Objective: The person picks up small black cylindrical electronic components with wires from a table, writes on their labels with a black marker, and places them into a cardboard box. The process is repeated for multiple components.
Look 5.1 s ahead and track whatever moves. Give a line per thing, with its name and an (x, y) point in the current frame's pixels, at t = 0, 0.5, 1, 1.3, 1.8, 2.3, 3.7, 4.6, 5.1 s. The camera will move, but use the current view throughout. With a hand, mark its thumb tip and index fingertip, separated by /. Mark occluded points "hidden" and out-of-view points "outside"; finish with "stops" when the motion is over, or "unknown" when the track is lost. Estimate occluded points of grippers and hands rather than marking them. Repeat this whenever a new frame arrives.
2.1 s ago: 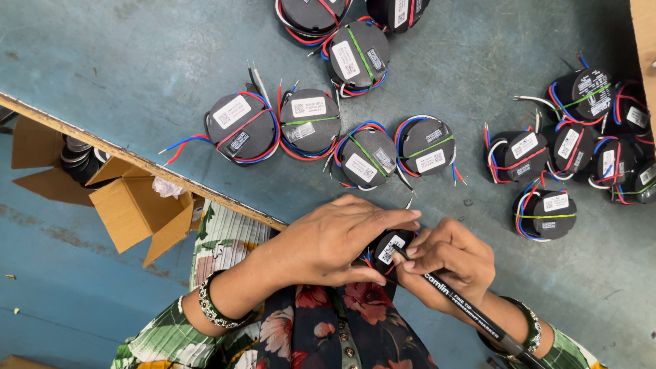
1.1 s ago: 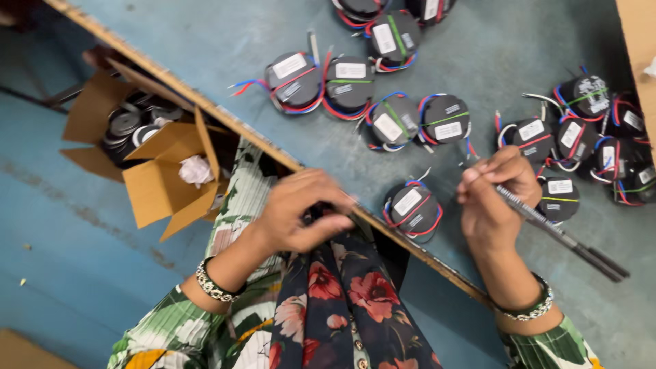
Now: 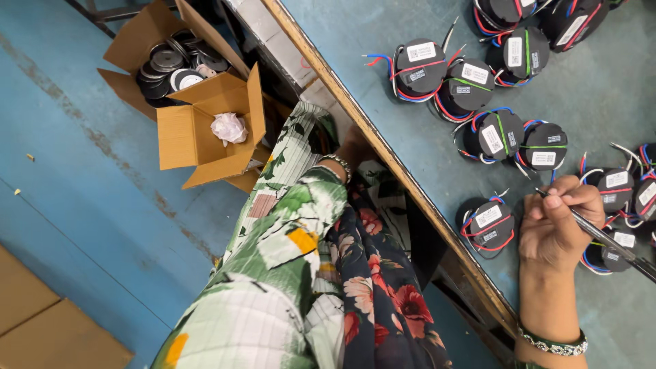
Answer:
black permanent marker: (603, 238) (614, 236) (596, 246) (573, 331) (605, 281) (653, 309) (549, 319) (542, 314) (543, 315)
black round component with red band: (487, 224) (487, 224) (487, 224) (487, 224) (613, 228) (582, 217) stops
black round component with green band: (544, 147) (544, 147) (544, 147) (544, 147) (544, 147) (525, 178) (509, 237) stops
left hand: (378, 149)/(389, 135) (351, 166)/(352, 160) (343, 173)/(348, 169) (345, 185)/(352, 174) (420, 240)/(427, 228) (541, 190)/(571, 161) (483, 278)/(527, 217) (486, 277)/(522, 217) (484, 277)/(520, 219)
right hand: (551, 196)/(563, 207) (560, 191)/(573, 198) (551, 218)/(561, 220) (481, 294)/(494, 295) (527, 224)/(544, 231) (578, 267)/(595, 268) (482, 256)/(504, 266) (475, 260)/(495, 270) (476, 261)/(497, 272)

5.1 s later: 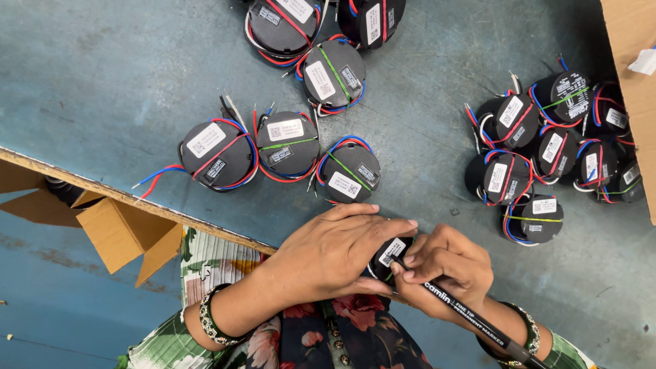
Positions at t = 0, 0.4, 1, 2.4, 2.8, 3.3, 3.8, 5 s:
black permanent marker: (472, 318) (472, 318) (471, 320) (470, 317) (470, 316) (469, 314) (471, 313) outside
black round component with green band: (390, 255) (390, 256) (390, 256) (390, 259) (390, 258) (390, 257) (390, 258) (524, 190)
left hand: (390, 300)/(410, 222) (393, 301)/(411, 224) (392, 301)/(410, 224) (391, 303)/(410, 225) (391, 301)/(408, 226) (390, 300)/(406, 224) (391, 299)/(408, 225) (540, 240)/(598, 173)
right hand: (394, 269)/(417, 277) (393, 269)/(415, 277) (396, 268)/(418, 276) (396, 269)/(417, 276) (395, 267)/(417, 275) (395, 267)/(417, 275) (396, 265)/(418, 272) (392, 330)/(418, 341)

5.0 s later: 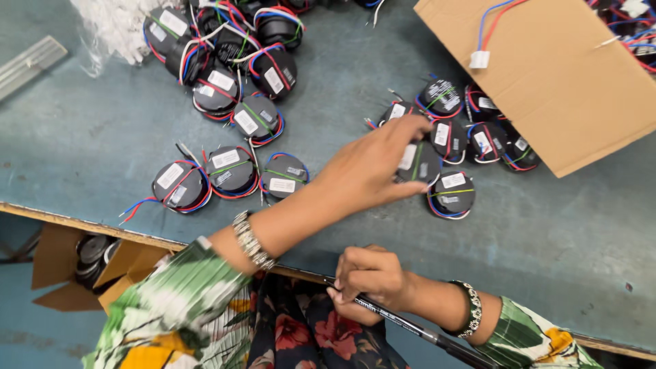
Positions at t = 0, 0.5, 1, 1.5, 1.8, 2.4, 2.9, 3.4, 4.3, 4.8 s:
black permanent marker: (405, 323) (431, 321) (423, 311) (426, 303) (417, 298) (388, 296) stops
black round component with green band: (415, 162) (457, 133) stops
black round component with green band: (284, 177) (284, 177) (311, 230) (329, 261) (337, 260) stops
left hand: (421, 190)/(424, 128) (436, 150)/(439, 85) (307, 252)/(347, 234) (331, 302)/(330, 220) (326, 289)/(341, 236) (326, 291)/(336, 241) (324, 293)/(333, 224) stops
right hand: (332, 291)/(354, 294) (343, 285)/(362, 289) (342, 276)/(362, 283) (346, 268)/(365, 275) (343, 263)/(359, 269) (337, 271)/(351, 274) stops

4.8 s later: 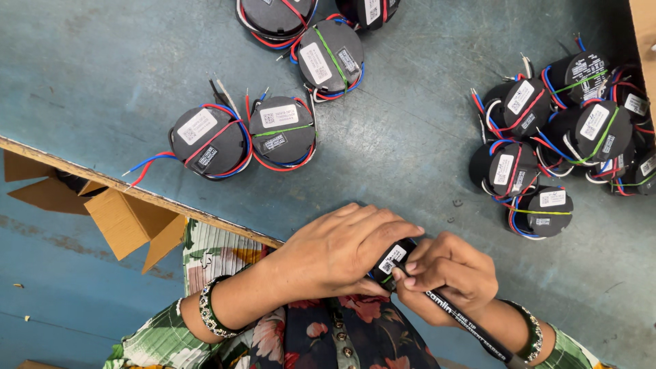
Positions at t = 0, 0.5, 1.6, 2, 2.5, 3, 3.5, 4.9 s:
black permanent marker: (461, 320) (462, 320) (461, 317) (461, 319) (467, 318) (468, 320) (447, 364) (520, 363)
black round component with green band: (393, 261) (393, 261) (392, 262) (392, 262) (393, 263) (394, 265) (412, 243) (585, 133)
left hand: (379, 305)/(415, 229) (379, 304)/(415, 229) (378, 306)/(413, 228) (378, 305)/(415, 227) (381, 305)/(413, 228) (381, 306)/(416, 230) (409, 277)/(429, 199) (434, 163)/(477, 133)
right hand: (397, 273)/(418, 283) (394, 271)/(416, 282) (395, 268)/(417, 279) (396, 270)/(418, 281) (398, 267)/(420, 278) (400, 269)/(422, 279) (393, 322)/(415, 334) (412, 293)/(441, 311)

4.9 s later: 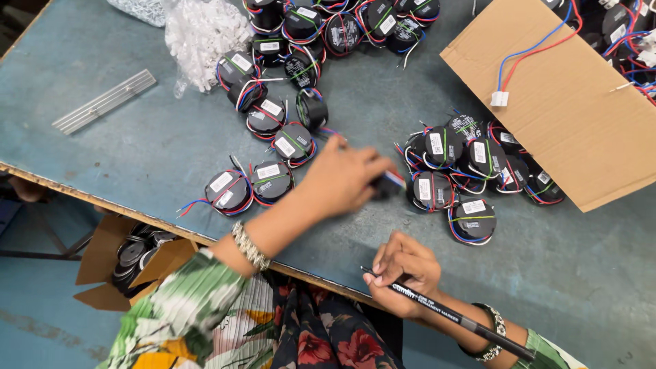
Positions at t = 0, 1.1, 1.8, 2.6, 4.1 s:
black permanent marker: (451, 314) (452, 318) (430, 321) (409, 315) (411, 316)
black round component with green band: (383, 182) (347, 254) (355, 272) stops
left hand: (371, 195)/(386, 170) (356, 288)/(348, 233) (351, 300)/(363, 252) stops
right hand: (366, 275)/(386, 283) (368, 279)/(386, 285) (364, 289)/(379, 292) (364, 296)/(378, 299) (363, 297)/(377, 299)

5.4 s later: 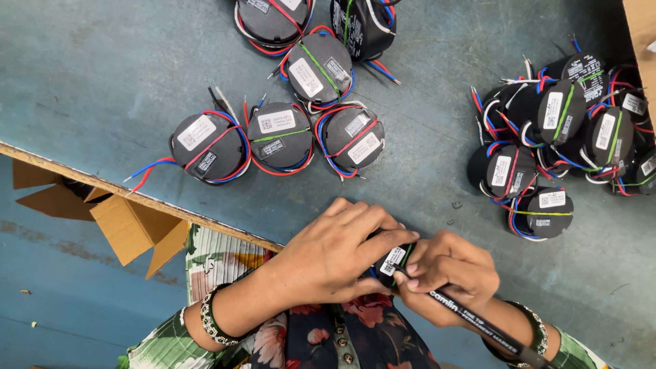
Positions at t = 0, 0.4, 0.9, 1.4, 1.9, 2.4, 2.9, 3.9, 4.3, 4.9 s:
black permanent marker: (474, 319) (466, 320) (473, 319) (470, 316) (468, 318) (469, 318) (471, 315) (460, 361) outside outside
black round component with green band: (393, 261) (392, 261) (392, 261) (392, 262) (392, 263) (393, 262) (393, 262) (408, 249) outside (655, 169)
left hand: (380, 291)/(412, 239) (382, 299)/(411, 238) (383, 298)/(411, 238) (384, 297)/(410, 239) (384, 299)/(409, 239) (382, 298)/(410, 239) (384, 299)/(411, 238) (402, 279)/(428, 215) (628, 187)/outside (630, 207)/outside
right hand: (398, 274)/(420, 284) (396, 272)/(418, 284) (397, 272)/(419, 281) (396, 270)/(419, 279) (395, 270)/(418, 279) (397, 271)/(418, 281) (396, 267)/(419, 276) (393, 316)/(415, 328) (394, 311)/(419, 327) (397, 310)/(421, 321)

